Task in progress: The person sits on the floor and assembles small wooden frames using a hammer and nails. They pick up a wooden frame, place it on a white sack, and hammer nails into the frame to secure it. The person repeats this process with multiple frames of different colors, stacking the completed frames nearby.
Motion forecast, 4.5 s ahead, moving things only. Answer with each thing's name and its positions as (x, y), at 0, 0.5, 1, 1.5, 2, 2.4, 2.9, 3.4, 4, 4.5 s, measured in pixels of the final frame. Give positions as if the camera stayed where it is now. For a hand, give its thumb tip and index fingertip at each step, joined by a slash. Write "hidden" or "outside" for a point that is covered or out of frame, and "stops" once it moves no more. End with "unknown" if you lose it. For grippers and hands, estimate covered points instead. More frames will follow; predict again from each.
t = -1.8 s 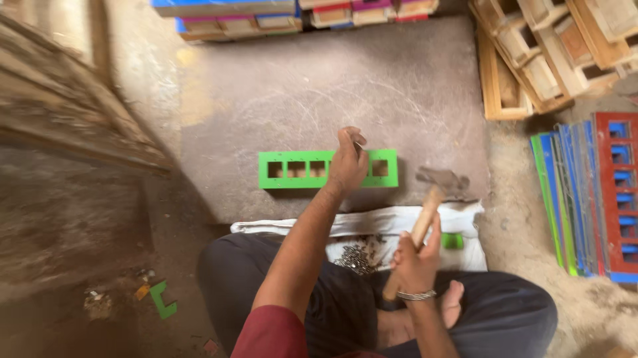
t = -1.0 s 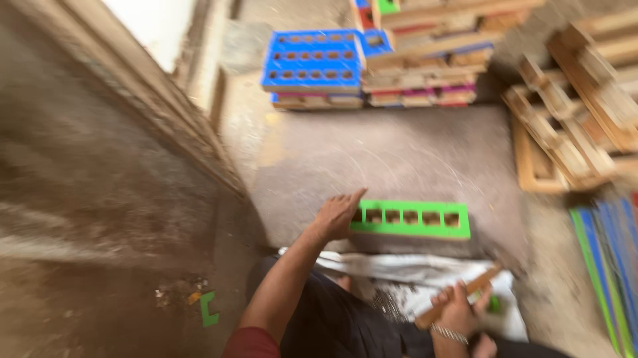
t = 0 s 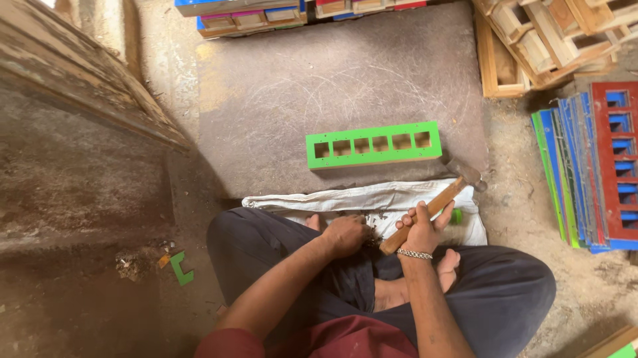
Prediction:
wooden-handled hammer: (444, 199) (445, 197) (445, 195) (447, 189) (363, 160) (353, 144) (352, 142) (350, 147) (355, 140) (355, 142)
left hand: (363, 236)/(364, 235) (353, 190)/(356, 187) (324, 131)/(326, 126) (331, 134)/(331, 130) (330, 135)/(331, 129) (331, 133)/(315, 116) stops
right hand: (422, 203)/(453, 199) (423, 202)/(454, 198) (425, 200)/(458, 196) (414, 201)/(454, 192) (359, 194)/(371, 164) (354, 179)/(357, 146) stops

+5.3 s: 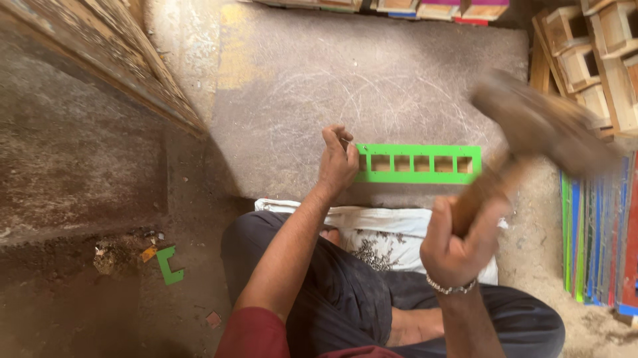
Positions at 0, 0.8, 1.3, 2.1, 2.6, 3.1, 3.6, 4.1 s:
wooden-handled hammer: (503, 174) (401, 176) (459, 243) (451, 233) (440, 229) (430, 226) (427, 225) hidden
green-topped wooden frame: (413, 164) (410, 164) (405, 169) (313, 107) outside outside outside outside
left hand: (351, 145)/(340, 128) (345, 146)/(337, 131) (365, 181)/(371, 160) (321, 178)/(317, 143) outside outside (591, 122)/(601, 112) outside
right hand: (437, 203)/(473, 186) (390, 211)/(408, 180) (431, 250)/(469, 239) (426, 239)/(463, 230) unknown

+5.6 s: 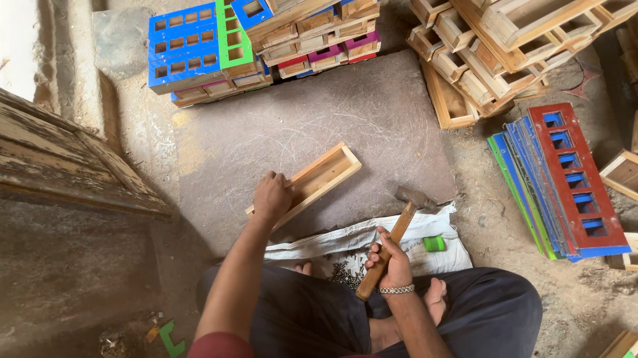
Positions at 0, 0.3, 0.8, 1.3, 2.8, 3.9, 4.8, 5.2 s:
wooden-handled hammer: (397, 234) (396, 231) (440, 192) (385, 208) (329, 238) (407, 226) stops
long bare wooden frame: (307, 186) (307, 189) (305, 184) (305, 183) (351, 184) (325, 193) (331, 206) (333, 206)
red six-hole plate: (575, 177) (575, 177) (575, 177) (575, 177) (575, 177) (575, 168) (327, 200) (332, 201)
left hand: (293, 186)/(282, 181) (295, 192)/(291, 185) (290, 193)/(293, 183) (292, 198)/(295, 182) (306, 208)/(302, 198) (308, 218)/(312, 209) (263, 202)/(264, 201) (280, 208)/(271, 198)
right hand: (384, 235)/(380, 229) (382, 234)/(379, 232) (392, 226)/(397, 223) (366, 242)/(375, 240) (327, 268)/(332, 261) (559, 204)/(586, 207) (355, 211)/(358, 191) (361, 217)/(384, 184)

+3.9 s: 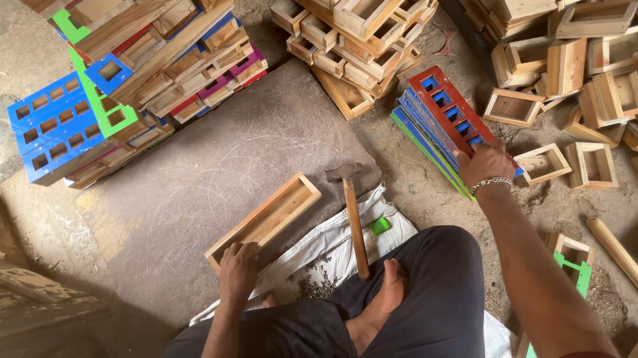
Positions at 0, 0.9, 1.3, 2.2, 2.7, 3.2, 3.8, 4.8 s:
wooden-handled hammer: (353, 214) (353, 214) (353, 214) (353, 214) (353, 214) (353, 214) (356, 209) (356, 198)
long bare wooden frame: (264, 223) (276, 233) (277, 233) (273, 232) (275, 231) (278, 234) (274, 226) (274, 226)
red six-hole plate: (457, 121) (269, 228) (274, 228) (270, 227) (272, 226) (274, 226) (272, 220) (272, 220)
left hand: (255, 255)/(256, 245) (203, 258)/(205, 256) (224, 257)/(211, 251) (228, 272)/(208, 244) (233, 268)/(212, 258) (230, 268)/(227, 265) (321, 289)/(324, 276) (303, 224)/(304, 220)
right hand: (457, 155)/(476, 150) (297, 230)/(293, 209) (306, 232)/(315, 193) (323, 212)/(289, 183) (318, 224)/(310, 173) (320, 222)/(326, 173) (350, 234)/(370, 198) (349, 225)/(364, 198)

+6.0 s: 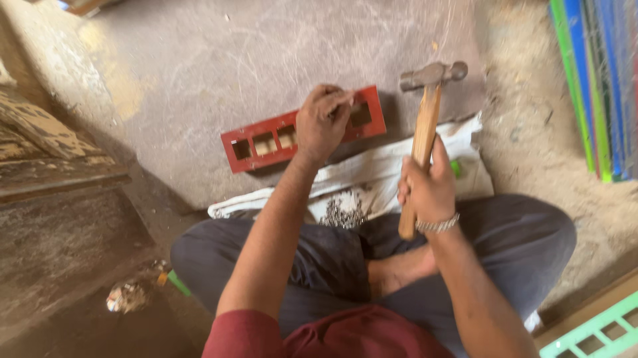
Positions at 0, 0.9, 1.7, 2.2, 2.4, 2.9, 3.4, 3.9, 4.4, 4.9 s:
wooden-handled hammer: (425, 129) (383, 126) (398, 116) (375, 111) (397, 135) (377, 126) (443, 152) (447, 151) stops
long bare wooden frame: (301, 137) (301, 137) (295, 143) (292, 143) (296, 142) (296, 144) (315, 151) (330, 141) (335, 133) (335, 133)
red six-hole plate: (302, 129) (302, 129) (297, 138) (296, 138) (300, 136) (300, 139) (315, 139) (332, 128) (335, 119) (335, 119)
left hand: (350, 101)/(353, 94) (343, 105)/(319, 82) (332, 108)/(315, 84) (326, 106)/(312, 91) (329, 106)/(315, 92) (329, 109)/(316, 96) (311, 128)/(296, 100) (271, 168)/(250, 115) (320, 200)/(321, 169) (345, 226)/(353, 223)
right hand: (406, 158)/(422, 130) (376, 176)/(384, 137) (384, 176)/(399, 144) (366, 166)/(378, 134) (367, 168)/(382, 141) (368, 175)/(380, 138) (414, 177)/(442, 150) (425, 164)/(462, 141) (430, 161)/(433, 162) (428, 165)/(430, 165)

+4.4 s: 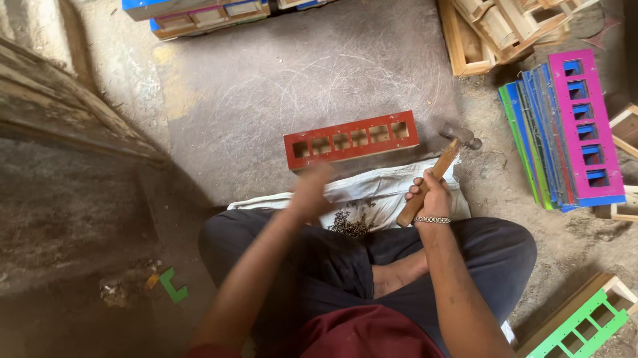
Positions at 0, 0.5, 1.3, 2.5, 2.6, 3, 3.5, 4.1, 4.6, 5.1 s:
wooden-handled hammer: (441, 167) (441, 169) (445, 165) (445, 151) (421, 155) (346, 161) (331, 145) (334, 141) (334, 144) (353, 118)
long bare wooden frame: (353, 149) (353, 149) (353, 149) (359, 141) stops
red six-hole plate: (351, 140) (351, 140) (351, 140) (360, 137) stops
left hand: (339, 202)/(340, 176) (354, 233)/(360, 232) (317, 158)/(321, 151) (308, 137)/(309, 132) (308, 137)/(308, 132) (307, 138)/(304, 125) (306, 136)/(284, 115) (306, 135)/(285, 117) (307, 134)/(285, 118) (297, 135)/(280, 119)
right hand: (427, 173)/(429, 175) (426, 176)/(427, 177) (430, 170)/(431, 172) (418, 177)/(446, 152) (403, 182)/(427, 155) (351, 192)/(355, 160) (341, 179)/(338, 147) (344, 177)/(342, 146) (343, 179)/(341, 147) (355, 165)/(360, 145)

